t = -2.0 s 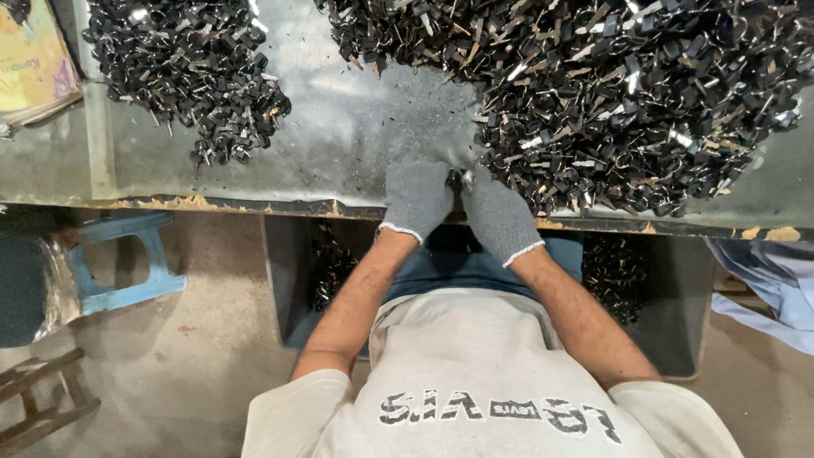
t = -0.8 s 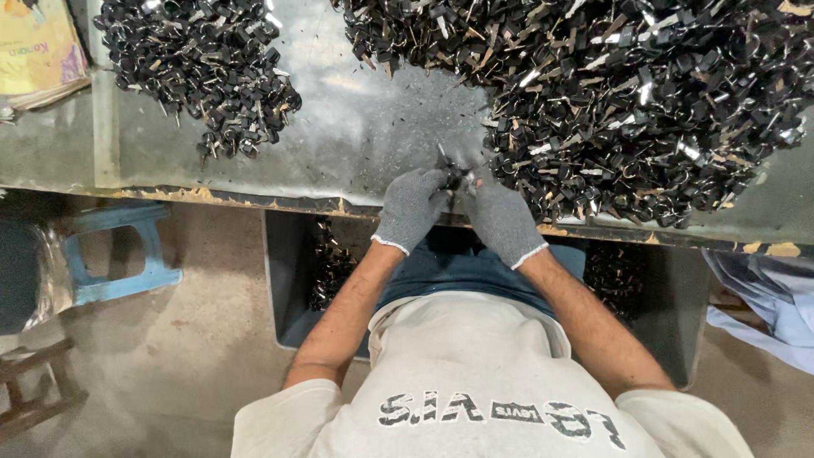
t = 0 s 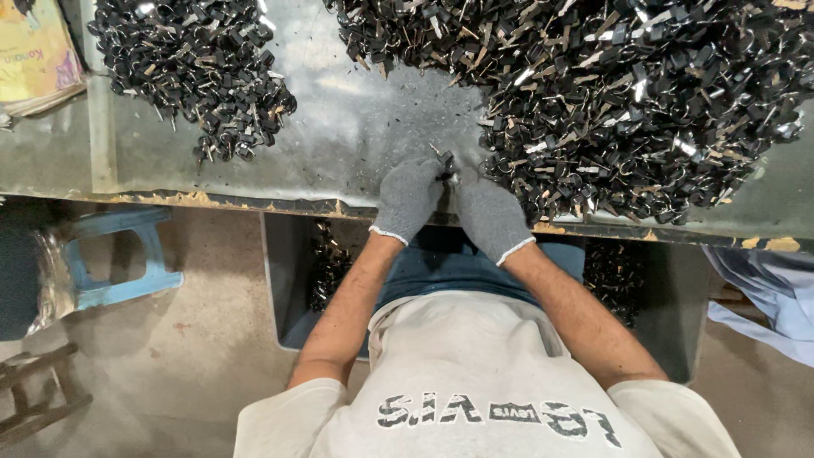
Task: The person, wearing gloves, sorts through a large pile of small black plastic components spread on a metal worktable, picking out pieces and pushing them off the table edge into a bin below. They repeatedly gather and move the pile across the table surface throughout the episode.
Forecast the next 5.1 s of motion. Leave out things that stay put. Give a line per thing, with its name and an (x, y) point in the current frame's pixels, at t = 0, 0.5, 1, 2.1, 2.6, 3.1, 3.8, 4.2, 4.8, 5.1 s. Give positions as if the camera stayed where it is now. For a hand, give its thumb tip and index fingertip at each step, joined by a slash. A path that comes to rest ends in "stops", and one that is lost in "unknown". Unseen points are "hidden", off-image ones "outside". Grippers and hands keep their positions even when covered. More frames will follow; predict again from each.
black-headed metal keys: (446, 164) (452, 166) (459, 166) (455, 181) (456, 163) (456, 166) hidden hidden hidden hidden
left hand: (438, 185)/(439, 172) (442, 179)/(442, 172) (442, 185)/(444, 173) (441, 191)/(439, 181) (438, 194)/(447, 175) (432, 188)/(440, 169) (442, 179)/(450, 158) (440, 183)/(442, 171) (441, 185)/(445, 171) (439, 184)/(444, 178)
right hand: (457, 192)/(467, 174) (468, 195)/(470, 167) (463, 194)/(472, 184) (473, 208)/(470, 192) (449, 208)/(451, 198) (467, 202)/(473, 181) (478, 199)/(485, 181) (461, 194)/(470, 180) (462, 195)/(461, 171) (473, 187)/(477, 149)

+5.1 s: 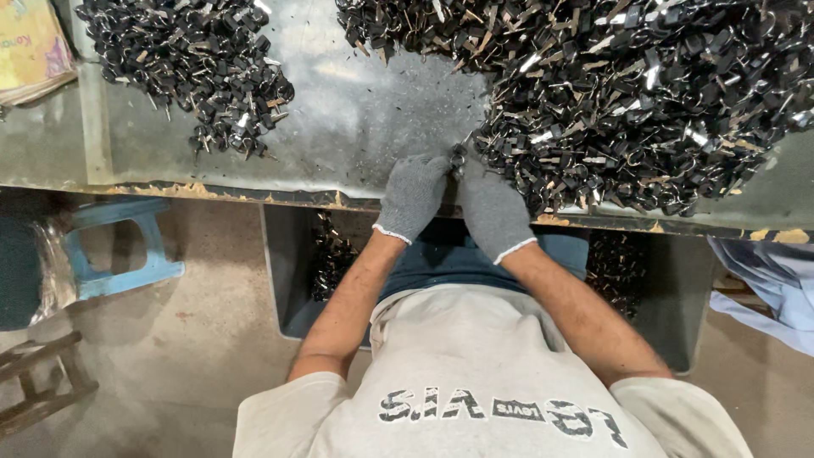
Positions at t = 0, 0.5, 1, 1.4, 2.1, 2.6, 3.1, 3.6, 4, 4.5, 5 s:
black-headed metal keys: (458, 154) (458, 152) (456, 177) (457, 165) (458, 160) (458, 162) hidden hidden hidden hidden hidden
black-headed metal keys: hidden hidden hidden hidden hidden hidden (490, 115) (461, 162) stops
left hand: (441, 175)/(446, 168) (439, 179)/(448, 164) (440, 184)/(437, 173) (439, 187)/(446, 170) (452, 163)/(453, 156) (438, 172)/(439, 161) (480, 137)/(489, 129) (447, 180)/(445, 162) (448, 177)/(452, 164) (446, 181)/(451, 168) (445, 185)/(454, 169)
right hand: (475, 178)/(480, 139) (460, 180)/(474, 169) (468, 202)/(465, 167) (460, 185)/(466, 154) (461, 189)/(470, 169) (464, 188)/(475, 184) (464, 204)/(471, 162) (463, 198)/(471, 175) (470, 191)/(476, 177) (474, 192)/(484, 183) (472, 196)/(475, 187)

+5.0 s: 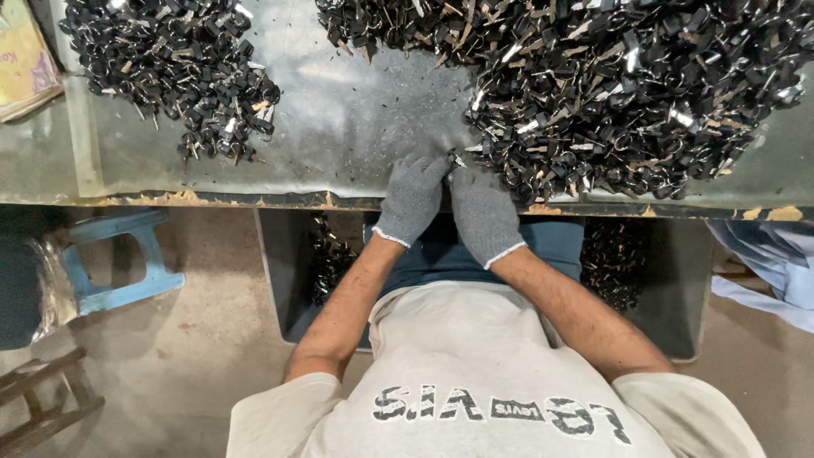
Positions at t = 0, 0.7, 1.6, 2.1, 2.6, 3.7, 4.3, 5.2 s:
black-headed metal keys: (454, 159) (448, 172) (452, 165) (445, 171) (454, 165) (449, 173) (396, 136) (281, 100)
left hand: (436, 181)/(444, 164) (436, 179)/(436, 164) (436, 191)/(445, 168) (428, 184)/(417, 160) (430, 175)/(431, 162) (432, 189)/(426, 181) (414, 156)/(413, 145) (445, 177)/(450, 158)
right hand: (464, 190)/(466, 181) (470, 202)/(473, 185) (460, 194)/(469, 177) (461, 213)/(474, 210) (470, 193)/(484, 183) (462, 205)/(468, 175) (460, 192)/(466, 176) (462, 205)/(459, 188)

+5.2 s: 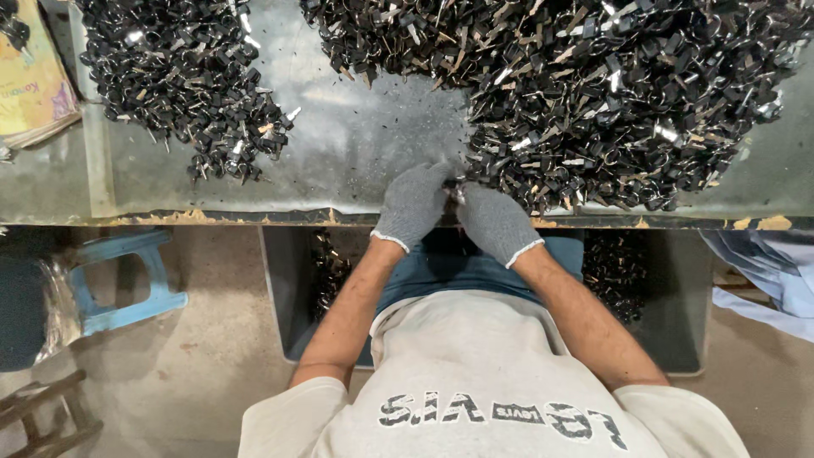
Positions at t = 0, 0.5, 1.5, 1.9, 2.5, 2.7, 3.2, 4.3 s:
black-headed metal keys: (453, 184) (450, 172) (447, 173) (448, 171) (450, 180) (454, 175) (446, 175) (450, 168)
left hand: (444, 192)/(448, 174) (433, 192)/(438, 178) (431, 193)/(432, 186) (431, 168)/(453, 146) (425, 195)/(441, 176) (440, 188)/(437, 175) (433, 189)/(432, 179) (430, 190)/(437, 168)
right hand: (461, 219)/(458, 203) (460, 190)/(467, 183) (462, 204)/(463, 187) (456, 223)/(459, 209) (462, 223)/(469, 201) (470, 203)/(479, 185) (460, 193)/(470, 186) (456, 195)/(463, 178)

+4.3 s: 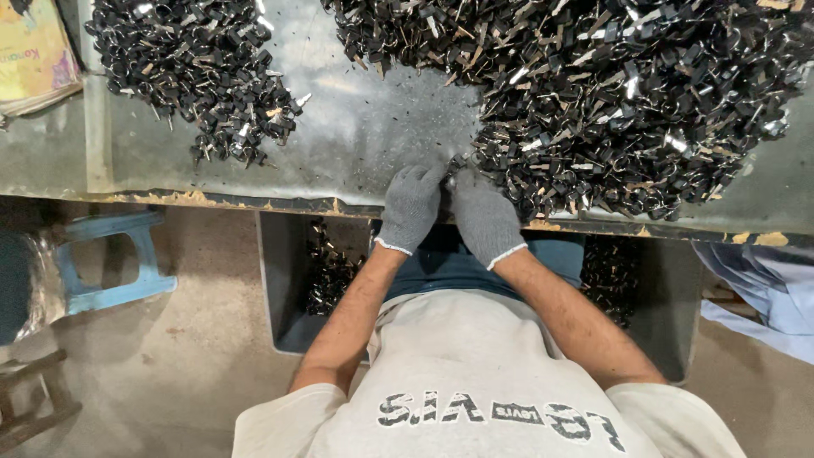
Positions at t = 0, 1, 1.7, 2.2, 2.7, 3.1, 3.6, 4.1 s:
black-headed metal keys: (455, 165) (455, 169) (318, 117) (298, 116) (298, 116) (298, 116) hidden hidden
black-headed metal keys: hidden hidden hidden (469, 173) (452, 169) (452, 165) (457, 169) (463, 167)
left hand: (434, 186)/(442, 164) (439, 197)/(436, 191) (439, 136)/(437, 124) (461, 182)/(466, 164) (433, 186)/(438, 177) (438, 192)/(439, 177) (443, 183)/(446, 155) (457, 174)/(458, 142)
right hand: (460, 194)/(468, 177) (470, 206)/(470, 171) (461, 204)/(465, 197) (469, 209)/(477, 201) (459, 194)/(472, 187) (464, 195)/(473, 186) (472, 206)/(485, 200) (471, 212)/(483, 199)

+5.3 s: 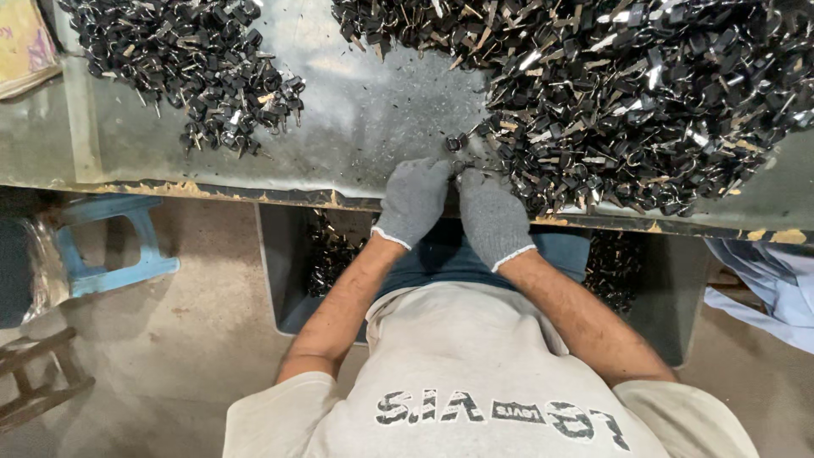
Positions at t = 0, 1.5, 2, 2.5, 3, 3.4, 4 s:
black-headed metal keys: (458, 168) (445, 169) (449, 169) (416, 141) hidden hidden hidden
black-headed metal keys: (455, 142) (455, 142) (455, 142) (455, 142) (464, 147) (458, 160) (452, 162)
left hand: (440, 180)/(447, 171) (435, 182)/(434, 155) (440, 196)/(441, 184) (408, 166)/(406, 151) (452, 157)/(457, 136) (447, 177)/(437, 152) (446, 182)/(442, 171)
right hand: (470, 192)/(476, 181) (456, 181)/(465, 176) (464, 193)/(470, 160) (468, 199)/(475, 176) (464, 201)/(471, 166) (470, 194)/(477, 181) (467, 184)/(472, 165)

